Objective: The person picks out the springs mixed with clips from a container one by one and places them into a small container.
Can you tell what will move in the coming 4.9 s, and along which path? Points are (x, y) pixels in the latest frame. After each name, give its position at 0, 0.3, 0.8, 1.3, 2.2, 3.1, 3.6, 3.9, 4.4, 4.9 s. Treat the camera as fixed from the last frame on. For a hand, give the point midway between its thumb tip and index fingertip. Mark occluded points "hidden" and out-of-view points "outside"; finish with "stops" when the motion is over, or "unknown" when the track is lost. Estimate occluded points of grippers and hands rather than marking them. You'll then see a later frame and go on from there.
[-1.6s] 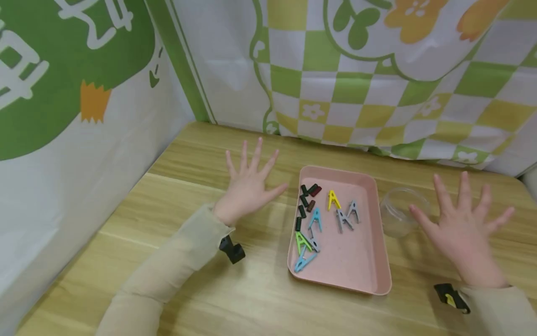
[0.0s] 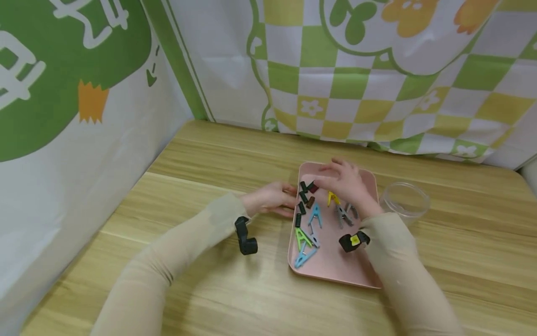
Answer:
red spring: (314, 189) (314, 189) (314, 189) (314, 189) (316, 187) (318, 184) (317, 180) (318, 178) (318, 171) (320, 166)
right hand: (310, 175) (309, 182) (311, 186) (308, 188) (308, 188) (309, 186) (308, 183) (310, 179) (311, 173) (313, 168)

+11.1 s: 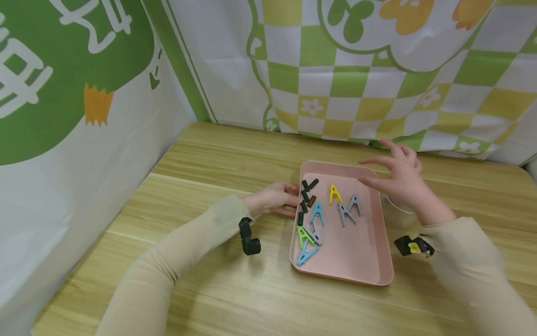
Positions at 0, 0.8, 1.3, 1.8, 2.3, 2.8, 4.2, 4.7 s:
right hand: (351, 172) (323, 174) (312, 185) (305, 197) (306, 199) (305, 203) stops

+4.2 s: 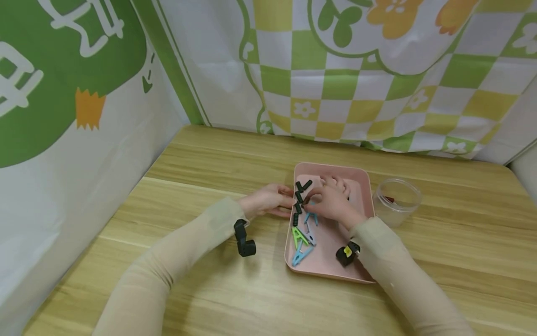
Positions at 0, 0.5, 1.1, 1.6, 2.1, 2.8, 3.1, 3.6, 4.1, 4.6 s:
brown spring: (306, 201) (306, 200) (306, 200) (307, 199) (307, 196) (310, 187) (312, 183) (318, 174) (326, 171) (349, 170)
right hand: (297, 203) (297, 204) (297, 204) (297, 204) (300, 200) (304, 191) (306, 185) (312, 177) (320, 176) (343, 173)

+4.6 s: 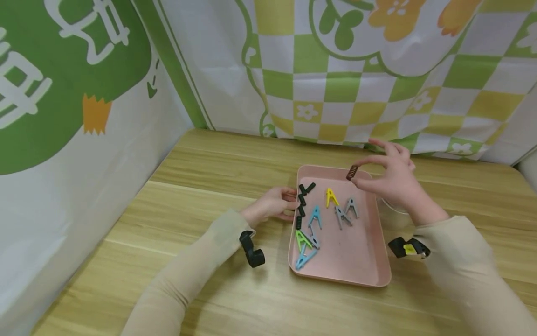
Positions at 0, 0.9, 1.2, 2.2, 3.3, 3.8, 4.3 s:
brown spring: (352, 172) (388, 178) (402, 183) (405, 189) (392, 205) stops
right hand: (346, 175) (381, 180) (395, 185) (399, 190) (397, 188) (393, 186) (385, 184)

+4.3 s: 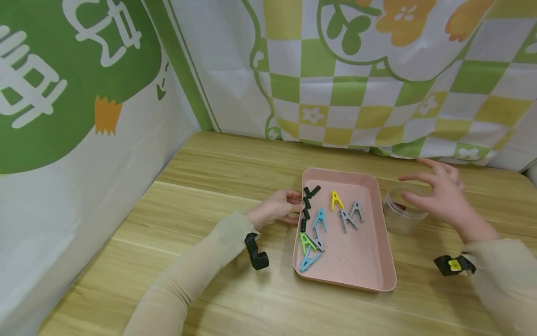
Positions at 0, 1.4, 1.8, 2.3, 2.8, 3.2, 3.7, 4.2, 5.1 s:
right hand: (391, 188) (351, 173) (334, 179) (317, 181) (312, 186) (312, 188) (311, 186) (309, 189) (309, 194)

